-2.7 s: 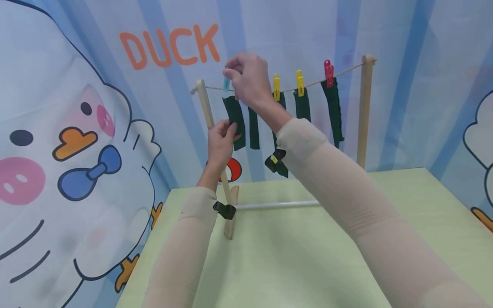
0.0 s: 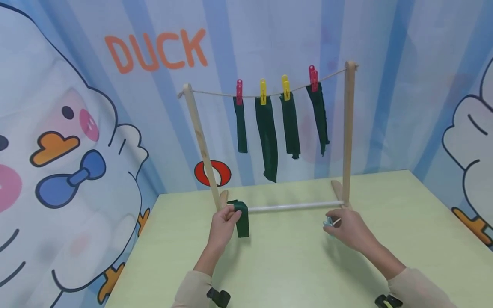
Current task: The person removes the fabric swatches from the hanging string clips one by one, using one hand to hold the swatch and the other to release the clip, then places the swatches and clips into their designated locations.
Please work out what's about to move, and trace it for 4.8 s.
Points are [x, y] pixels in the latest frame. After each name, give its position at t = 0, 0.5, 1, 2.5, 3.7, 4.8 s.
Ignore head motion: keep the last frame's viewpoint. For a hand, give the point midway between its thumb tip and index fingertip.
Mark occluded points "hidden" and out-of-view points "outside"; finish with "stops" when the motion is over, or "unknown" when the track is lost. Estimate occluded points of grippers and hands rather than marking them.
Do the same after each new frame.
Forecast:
wide dark green fabric swatch: [242, 216] [241, 227] [240, 240] [232, 248] stops
light blue clothespin: [328, 222] [336, 242] [342, 251] [348, 255] [354, 260] [353, 258]
left hand: [241, 206] [239, 209] [239, 222] [230, 237] [229, 236] [229, 208]
right hand: [318, 217] [324, 232] [330, 238] [335, 246] [338, 243] [312, 209]

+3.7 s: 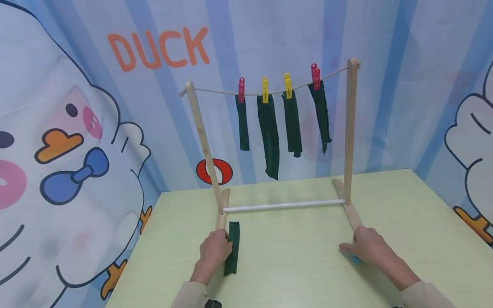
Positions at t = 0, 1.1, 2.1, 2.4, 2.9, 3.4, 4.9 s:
left hand: [231, 234] [230, 206] [235, 188] [235, 184] [237, 178] [236, 167] [237, 147]
right hand: [339, 241] [313, 207] [286, 168] [278, 159] [271, 146] [260, 136] [251, 102]

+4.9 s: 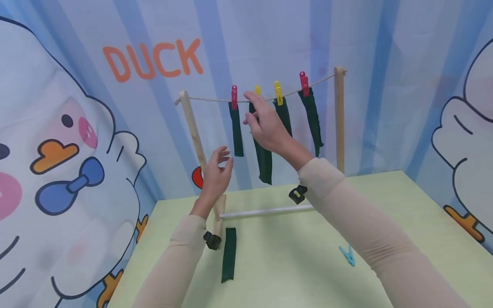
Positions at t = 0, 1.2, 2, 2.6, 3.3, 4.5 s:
left hand: [231, 152] [237, 141] [239, 140] [240, 140] stops
right hand: [243, 108] [234, 95] [230, 96] [228, 100] [227, 94] [232, 89]

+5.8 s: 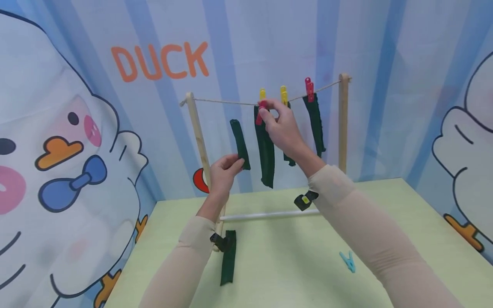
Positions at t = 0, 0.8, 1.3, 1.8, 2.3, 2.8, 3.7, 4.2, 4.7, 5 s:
narrow dark green fabric swatch: [240, 144] [243, 158] [244, 171] [241, 185] [245, 204] [252, 222] [255, 245] [253, 250] [253, 253] [249, 257]
red clothespin: [261, 112] [281, 136] [295, 158] [316, 184] [333, 206] [344, 227] [363, 262] stops
left hand: [242, 157] [245, 171] [245, 182] [243, 194] [245, 206] [250, 221] [251, 238] [248, 248] [242, 254] [241, 258]
right hand: [258, 110] [277, 136] [289, 158] [306, 182] [320, 198] [332, 219] [351, 247] [353, 250] stops

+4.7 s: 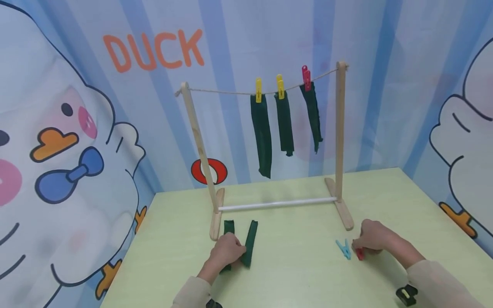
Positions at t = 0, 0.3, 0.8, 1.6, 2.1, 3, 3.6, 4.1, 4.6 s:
left hand: [241, 244] [239, 248] [237, 245] [239, 224] [240, 198] [246, 172] [245, 155] [247, 148] [254, 143]
right hand: [349, 240] [348, 242] [348, 240] [331, 214] [316, 192] [304, 154] [286, 134] [271, 122] [261, 109]

